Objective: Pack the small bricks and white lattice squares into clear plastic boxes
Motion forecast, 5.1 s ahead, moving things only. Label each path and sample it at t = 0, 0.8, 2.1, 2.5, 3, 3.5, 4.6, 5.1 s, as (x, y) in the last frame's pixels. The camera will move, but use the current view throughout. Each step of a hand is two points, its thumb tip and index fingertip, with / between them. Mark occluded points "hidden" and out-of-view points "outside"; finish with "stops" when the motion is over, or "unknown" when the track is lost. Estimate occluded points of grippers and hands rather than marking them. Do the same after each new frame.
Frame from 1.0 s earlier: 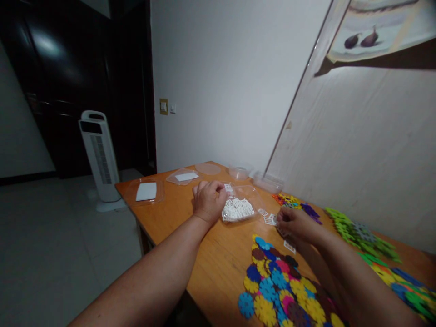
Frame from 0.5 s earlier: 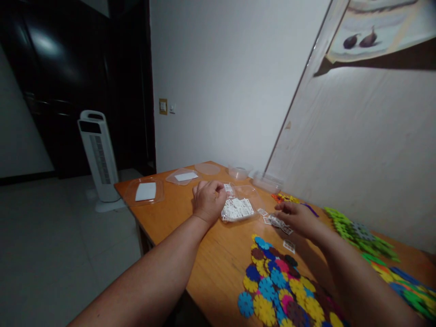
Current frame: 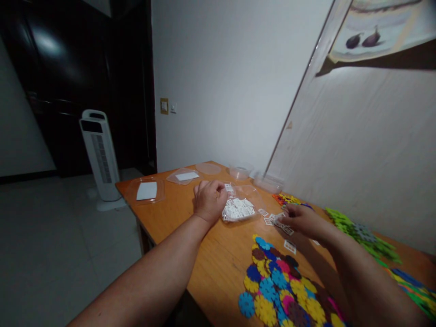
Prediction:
right hand: (277, 218)/(287, 219) (280, 222)/(290, 223) (282, 226)/(291, 222) (296, 251)/(295, 243) (277, 206)/(278, 202) (277, 222)/(279, 227) (284, 226)/(295, 228) (267, 224)/(271, 224)

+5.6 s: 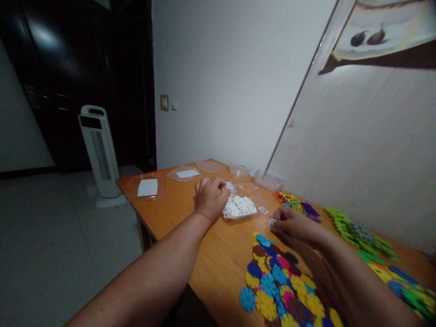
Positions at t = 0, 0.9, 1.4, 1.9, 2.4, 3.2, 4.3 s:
right hand: (269, 225)/(279, 224) (277, 224)/(274, 218) (278, 213)/(284, 213) (317, 175)/(315, 177) (352, 173)/(350, 181) (262, 213)/(267, 212) (253, 206)/(246, 205)

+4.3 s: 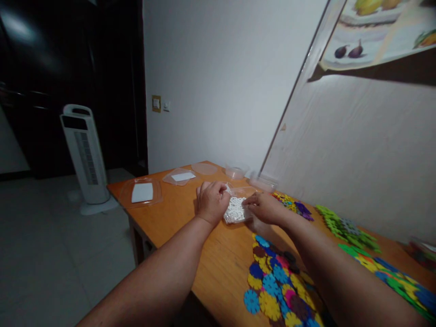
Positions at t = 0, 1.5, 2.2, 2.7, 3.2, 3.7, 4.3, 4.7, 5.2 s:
clear plastic box with white lattice squares: (238, 206) (254, 215) stops
white lattice square: hidden hidden hidden (318, 241) (315, 240) (313, 239) (299, 210) hidden hidden
white lattice square: hidden hidden hidden hidden hidden (305, 233) (305, 233) (303, 230) (296, 204)
left hand: (225, 193)/(226, 192) (232, 199)/(232, 200) (235, 196)/(233, 202) (232, 194)/(229, 202) (233, 194)/(229, 202) (233, 194)/(229, 202) (233, 197)/(231, 202) stops
right hand: (251, 207)/(243, 207) (295, 208)/(296, 216) (293, 224)/(300, 233) (300, 228)/(306, 229) (298, 232)/(311, 231) (312, 239)/(318, 238) (300, 215)/(306, 214) (299, 229)/(311, 233) (295, 210)/(301, 211)

